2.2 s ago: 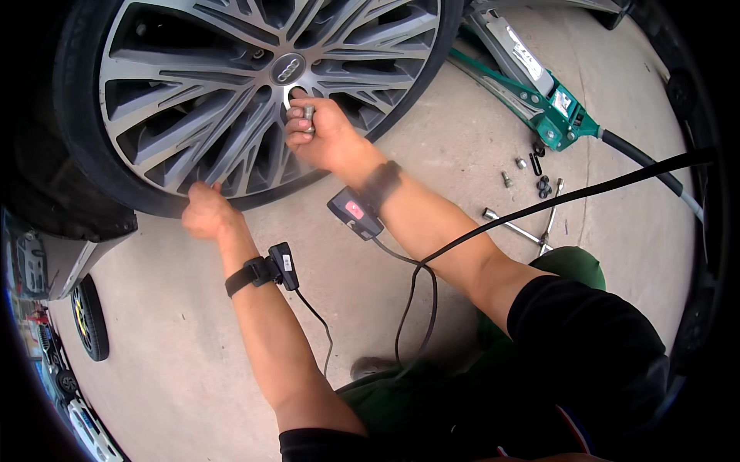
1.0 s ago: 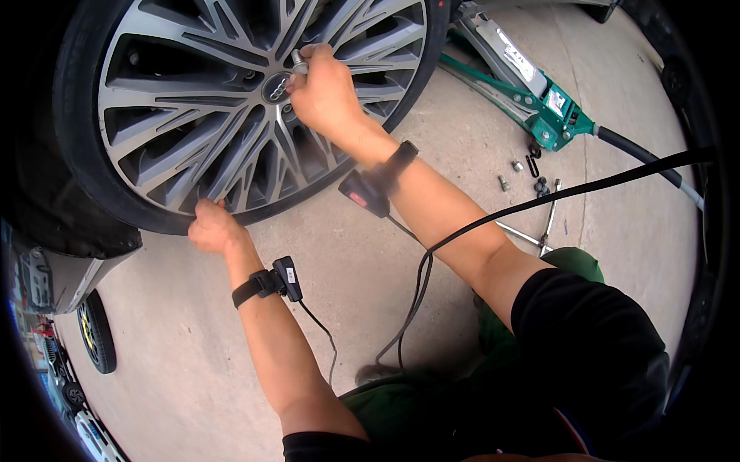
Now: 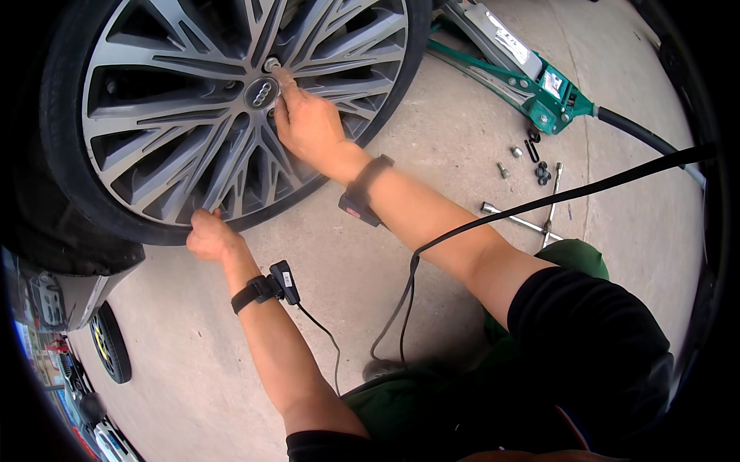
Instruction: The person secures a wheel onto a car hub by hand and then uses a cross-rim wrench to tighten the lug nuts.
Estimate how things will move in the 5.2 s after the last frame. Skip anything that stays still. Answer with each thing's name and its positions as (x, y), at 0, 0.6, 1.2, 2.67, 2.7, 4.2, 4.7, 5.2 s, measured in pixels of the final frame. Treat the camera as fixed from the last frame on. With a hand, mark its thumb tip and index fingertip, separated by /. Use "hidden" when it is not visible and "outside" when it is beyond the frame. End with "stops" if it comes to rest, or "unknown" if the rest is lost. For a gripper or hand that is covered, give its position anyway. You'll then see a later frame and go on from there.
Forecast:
silver lug bolt: (272, 65) (269, 62) hidden hidden hidden hidden (218, 84) hidden
silver lug bolt: (502, 170) (502, 170) (502, 170) (502, 170) (502, 170) (502, 170) (502, 170) (470, 143)
short silver socket adapter: (516, 151) (516, 151) (516, 151) (516, 151) (516, 151) (516, 151) (497, 138) (469, 119)
left hand: (201, 213)/(212, 216) (199, 213)/(210, 216) (201, 213)/(213, 216) (200, 211)/(210, 215) (200, 210)/(211, 214) (197, 207)/(202, 224) (189, 213)/(198, 217) (242, 156)/(235, 171)
right hand: (280, 103)/(283, 77) (278, 93)/(274, 69) (280, 84)/(276, 62) (282, 97)/(277, 65) (280, 97)/(276, 66) (252, 75)/(240, 72) (505, 141)/(502, 128) (487, 181)/(489, 163)

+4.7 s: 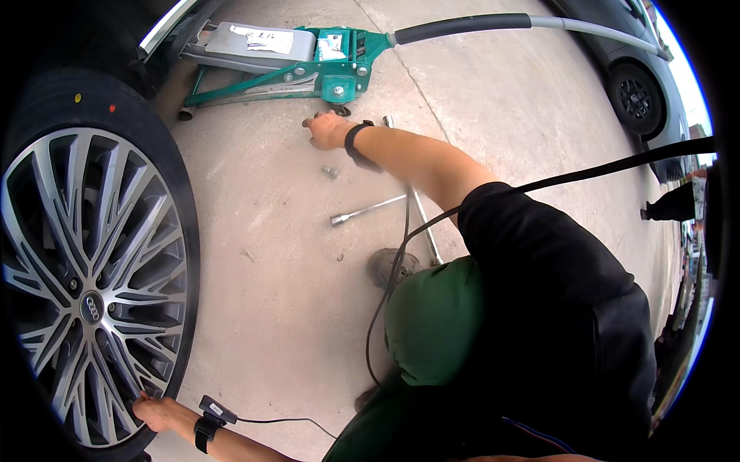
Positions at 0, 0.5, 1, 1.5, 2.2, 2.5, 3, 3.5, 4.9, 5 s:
silver lug bolt: (330, 172) (271, 187) (185, 215) (121, 346) (124, 366) (125, 373) (127, 383) hidden (102, 344) (99, 339)
short silver socket adapter: (302, 149) (252, 168) (183, 199) (122, 337) (139, 399) (130, 376) (116, 379) (122, 381) (113, 340) (107, 335)
left hand: (139, 398)/(146, 395) (127, 338)/(134, 350) (121, 293)/(125, 315) (134, 352)/(154, 387) (131, 378)/(137, 366) (126, 353)/(135, 355) (112, 362)/(124, 358) (111, 367)/(120, 357) (120, 351)/(125, 333) (123, 358)/(127, 340)
right hand: (318, 137)/(309, 124) (327, 185)/(318, 165) (177, 193)/(181, 202) (116, 304)/(118, 307) (123, 377)/(131, 376) (116, 353)/(128, 354) (107, 352)/(108, 345) (118, 358)/(119, 346) (120, 331)/(131, 330) (112, 325)/(123, 322)

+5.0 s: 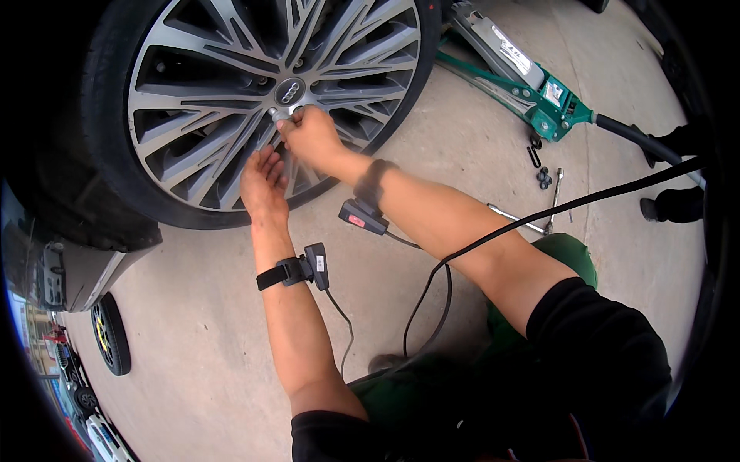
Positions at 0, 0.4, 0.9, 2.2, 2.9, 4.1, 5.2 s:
left hand: (255, 152)/(271, 147) (241, 168)/(253, 163) (236, 172)/(244, 166) (249, 163)/(257, 160) stops
right hand: (281, 122)/(289, 131) (274, 125)/(292, 113) (273, 117)/(287, 107) (281, 108)/(301, 107) stops

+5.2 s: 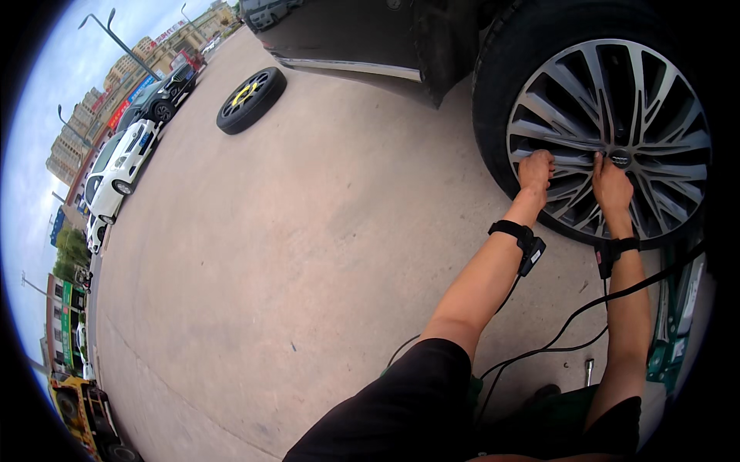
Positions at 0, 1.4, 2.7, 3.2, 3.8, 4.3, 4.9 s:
left hand: (549, 154)/(550, 161) (549, 154)/(553, 160) (550, 154)/(554, 160) (548, 154)/(553, 159) (550, 155)/(553, 160) (550, 154)/(554, 159) (532, 150)/(538, 154)

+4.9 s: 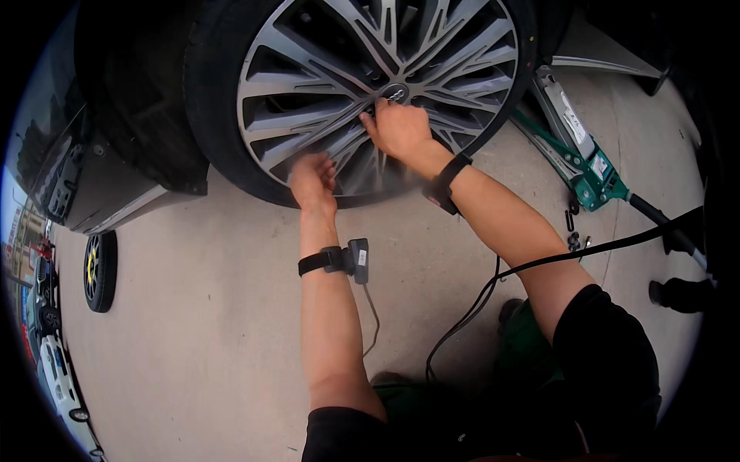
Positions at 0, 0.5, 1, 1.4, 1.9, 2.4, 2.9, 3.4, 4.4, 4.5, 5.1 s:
short silver socket adapter: hidden hidden hidden hidden hidden (382, 111) (430, 96) (425, 112) (548, 244) stops
chrome cross lug wrench: (532, 283) (532, 283) (532, 283) (532, 283) (532, 283) (532, 283) (532, 283) (532, 283) (568, 295) (566, 300) (577, 300)
left hand: (315, 155)/(324, 153) (308, 155)/(316, 153) (311, 153)/(320, 151) (316, 152)/(325, 152) (319, 151)/(328, 151) (324, 150)/(329, 151) (330, 147)/(332, 150) (337, 137)/(338, 139) (318, 143)/(302, 156) (318, 145)/(300, 153) (332, 140)/(333, 142)
right hand: (367, 115)/(386, 116) (372, 124)/(376, 118) (376, 126)/(379, 117) (374, 119)/(382, 116) (373, 115)/(384, 114) (388, 122)/(400, 122) (435, 102)/(445, 106) (436, 112)/(448, 115) (563, 292)/(567, 298) (558, 311)/(564, 317) (563, 326)/(561, 336)

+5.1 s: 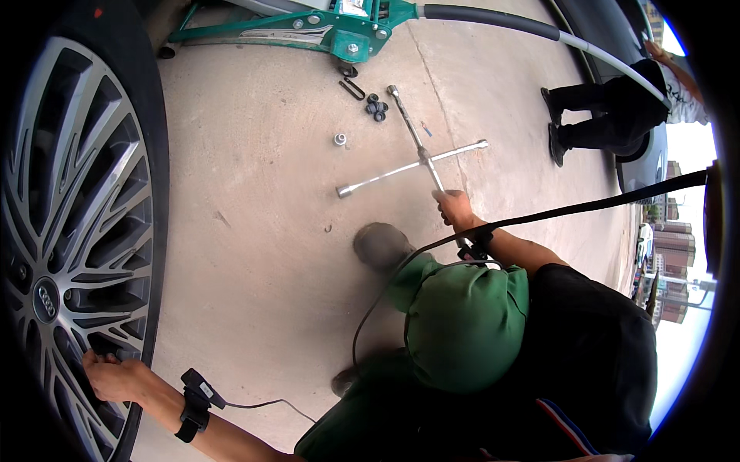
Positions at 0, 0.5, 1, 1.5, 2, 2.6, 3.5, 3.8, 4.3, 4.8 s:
chrome cross lug wrench: (425, 159) (424, 124) (259, 235) (190, 350) (178, 377) (176, 360) (181, 363) (200, 412) (212, 431) (222, 435)
left hand: (88, 354)/(90, 347) (370, 223)/(381, 221) (298, 267)/(321, 272) (198, 304)/(218, 310) (175, 302)/(195, 306) (206, 327)/(225, 314) (210, 318)/(231, 313) (196, 333)/(203, 323) (204, 347)/(214, 316) (203, 344)/(216, 319)
right hand: (432, 194)/(439, 203) (452, 187)/(457, 203) (372, 318)/(387, 304) (281, 335)/(299, 316) (308, 361)/(308, 340) (319, 352)/(342, 371) (317, 354)/(327, 336) (304, 354)/(326, 370) (309, 343)/(320, 359) (310, 346)/(330, 366)

